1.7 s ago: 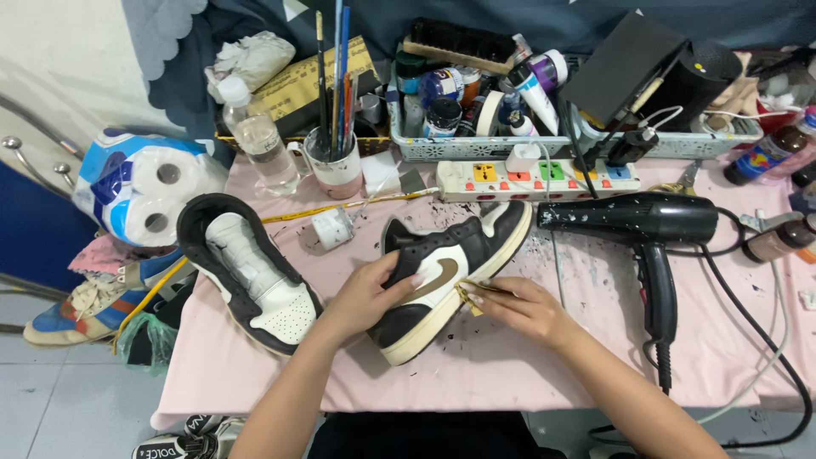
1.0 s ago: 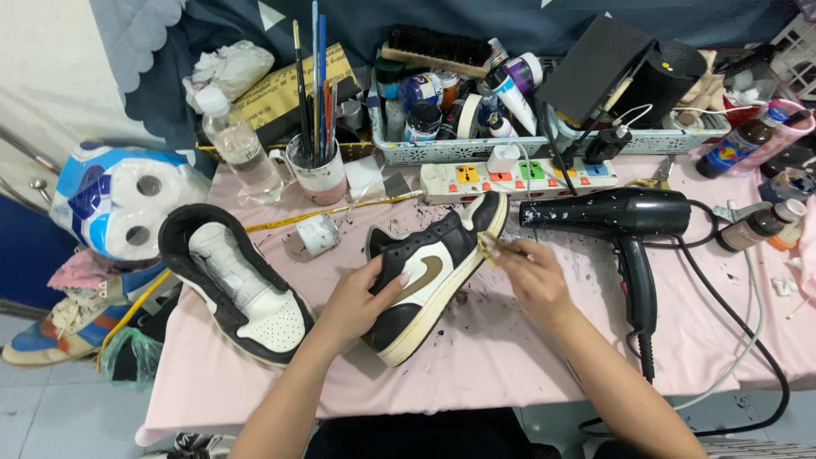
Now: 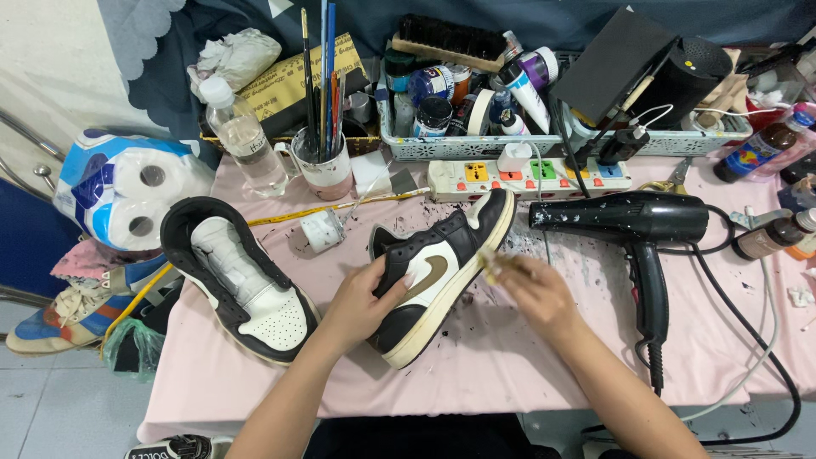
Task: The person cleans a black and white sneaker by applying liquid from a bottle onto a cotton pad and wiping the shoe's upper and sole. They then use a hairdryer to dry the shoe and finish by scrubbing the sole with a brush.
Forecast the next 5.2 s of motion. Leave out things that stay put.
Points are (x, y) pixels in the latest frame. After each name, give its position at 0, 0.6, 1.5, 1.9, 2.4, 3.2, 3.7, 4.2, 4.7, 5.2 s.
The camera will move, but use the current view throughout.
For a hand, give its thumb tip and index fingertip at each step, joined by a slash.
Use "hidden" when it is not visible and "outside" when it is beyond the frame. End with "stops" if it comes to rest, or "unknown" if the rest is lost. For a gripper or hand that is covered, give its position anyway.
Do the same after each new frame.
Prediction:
piece of yellow sandpaper: (491, 264) (500, 250) (488, 259) (496, 251) (510, 209) (511, 202) (476, 291) (511, 233) (512, 242) (473, 298)
left hand: (409, 280)/(405, 261) (412, 281)/(404, 265) (412, 281)/(404, 270) (417, 289)/(411, 272) (422, 296)/(417, 283) (418, 295)/(410, 280) (413, 292)/(408, 271) (412, 291)/(408, 279) (412, 291)/(407, 278) (411, 290)/(407, 271)
right hand: (493, 278)/(497, 274) (496, 265)/(500, 261) (500, 271)/(497, 261) (507, 261)/(503, 249) (505, 229)/(503, 218) (508, 214)/(505, 201) (468, 310)/(465, 302) (509, 252)/(503, 238) (515, 265)/(509, 254) (483, 306)/(484, 303)

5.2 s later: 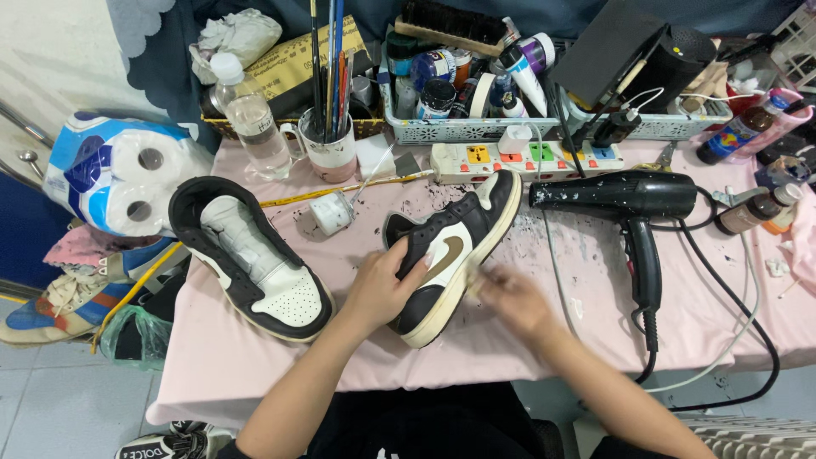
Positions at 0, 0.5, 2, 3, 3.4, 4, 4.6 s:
piece of yellow sandpaper: (479, 275) (483, 261) (465, 291) (532, 245) (492, 253) (479, 264) (458, 302)
left hand: (428, 263)/(423, 246) (425, 262)/(421, 244) (423, 250)/(414, 235) stops
right hand: (489, 283)/(490, 280) (490, 289)/(488, 282) (482, 305)/(472, 305) (541, 251)/(545, 246) (486, 282)/(485, 269) (479, 289)/(482, 288) (461, 317)/(456, 310)

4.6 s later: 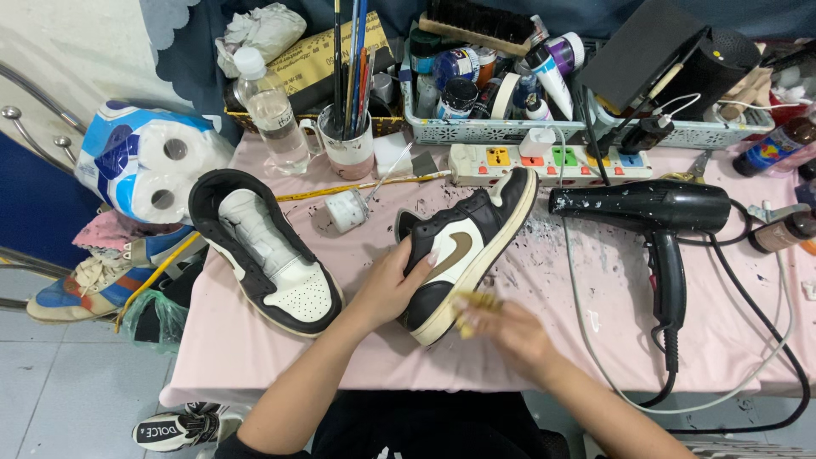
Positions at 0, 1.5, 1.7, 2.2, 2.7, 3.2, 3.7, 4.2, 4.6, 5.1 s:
black and white sneaker: (460, 249) (453, 242) (454, 241) (520, 247) (526, 257) (505, 254) (491, 229) (457, 232) (497, 266) (496, 277)
piece of yellow sandpaper: (472, 309) (435, 340) (451, 327) (656, 305) (631, 305) (596, 274) (613, 270) (622, 302) (610, 285) (585, 286)
left hand: (432, 258)/(430, 234) (429, 247)/(426, 228) (438, 287)/(436, 273) (531, 272)/(502, 222) (529, 270)/(518, 239) (505, 260)/(511, 243) (542, 287)/(522, 246) (510, 280)/(521, 260) (442, 269)/(473, 240) (434, 268)/(465, 247)
right hand: (474, 324)/(469, 317) (463, 361)/(456, 353) (464, 344)/(459, 337) (642, 331)/(650, 321) (609, 310)/(609, 309) (599, 304)/(590, 296) (617, 306)/(606, 296) (611, 305)/(602, 301) (606, 302)/(601, 304) (587, 301)/(575, 310)

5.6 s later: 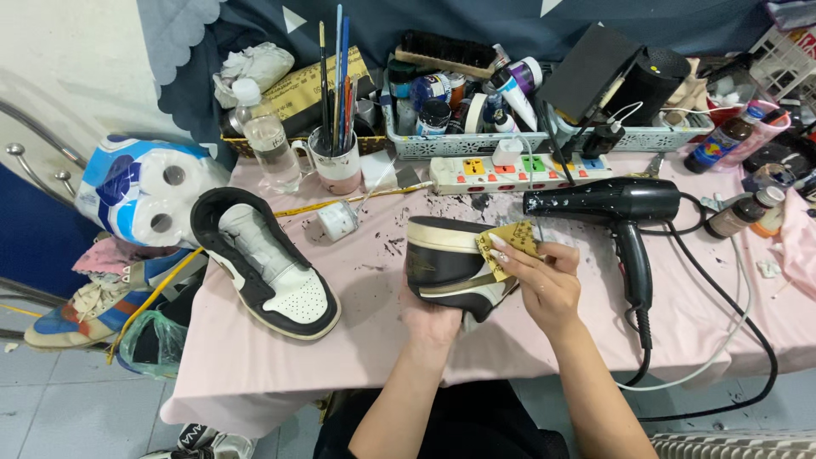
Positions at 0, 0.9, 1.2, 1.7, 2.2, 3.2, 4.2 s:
piece of yellow sandpaper: (507, 246) (424, 241) (408, 243) (436, 237) (435, 232) (476, 226) (508, 218)
left hand: (411, 255)/(431, 233) (385, 271)/(403, 264) stops
right hand: (510, 259)/(496, 254) (443, 260)/(423, 245) (435, 265)/(416, 252) (455, 260)/(441, 248) (453, 253)/(437, 241) (488, 249)/(479, 237) (505, 235)/(499, 221)

